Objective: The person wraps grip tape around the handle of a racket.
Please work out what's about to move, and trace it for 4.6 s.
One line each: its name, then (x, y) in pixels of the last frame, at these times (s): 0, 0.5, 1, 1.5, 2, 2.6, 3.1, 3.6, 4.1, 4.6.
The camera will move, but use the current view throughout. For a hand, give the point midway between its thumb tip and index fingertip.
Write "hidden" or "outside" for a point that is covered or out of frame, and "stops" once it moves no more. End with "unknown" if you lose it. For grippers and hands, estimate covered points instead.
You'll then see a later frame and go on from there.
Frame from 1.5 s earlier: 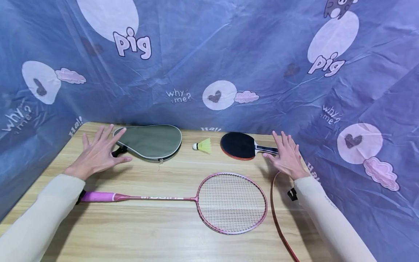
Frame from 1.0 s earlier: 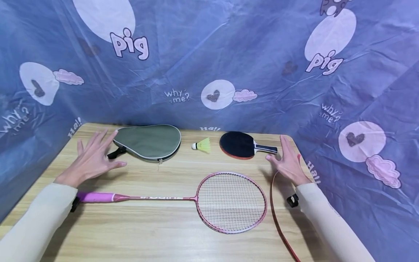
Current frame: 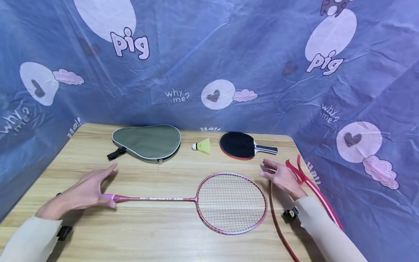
pink badminton racket: (194, 199) (194, 199) (194, 199) (195, 196) (198, 192) (202, 189) (214, 184) (221, 182) (224, 183) (218, 160)
left hand: (118, 185) (119, 201) (117, 208) (118, 204) (121, 201) (125, 201) (142, 204) (150, 218) (154, 232) (157, 225)
right hand: (268, 167) (261, 175) (258, 181) (258, 176) (262, 172) (267, 166) (275, 152) (276, 143) (275, 136) (287, 125)

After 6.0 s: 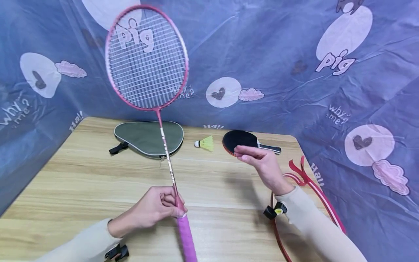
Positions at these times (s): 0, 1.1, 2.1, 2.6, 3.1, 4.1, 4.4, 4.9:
pink badminton racket: (158, 111) (108, 123) (102, 126) (102, 127) (106, 127) (104, 134) stops
left hand: (185, 213) (191, 185) (193, 171) (194, 167) (193, 162) (188, 164) stops
right hand: (243, 153) (212, 191) (211, 181) (211, 177) (213, 173) (209, 173) (209, 174) (213, 169)

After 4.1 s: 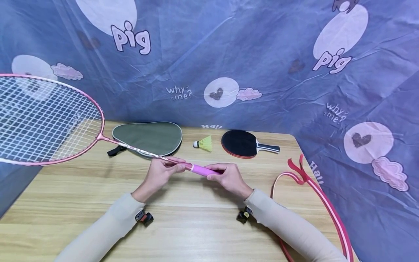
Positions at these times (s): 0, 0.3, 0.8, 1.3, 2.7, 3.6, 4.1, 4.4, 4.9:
red grip tape strip: (333, 214) (333, 214) (333, 214) (333, 214) (275, 226) (272, 220) (269, 216) (265, 217) (271, 230)
right hand: (209, 174) (209, 174) (213, 170) (252, 147) (297, 162) (293, 140) (267, 130) (243, 134) (217, 150)

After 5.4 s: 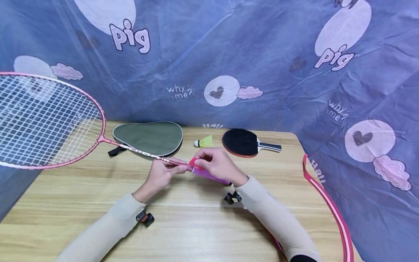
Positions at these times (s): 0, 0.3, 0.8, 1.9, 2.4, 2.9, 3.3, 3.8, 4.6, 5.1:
pink badminton racket: (103, 139) (103, 139) (104, 137) (106, 133) (108, 136) (105, 138) (105, 138) (105, 145) (102, 147) (103, 150)

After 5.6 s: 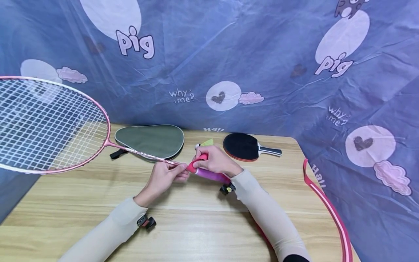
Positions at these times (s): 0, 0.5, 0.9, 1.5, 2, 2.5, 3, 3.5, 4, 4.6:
pink badminton racket: (109, 143) (113, 143) (110, 148) (108, 154) (108, 154) (105, 158) (106, 159) (107, 156) stops

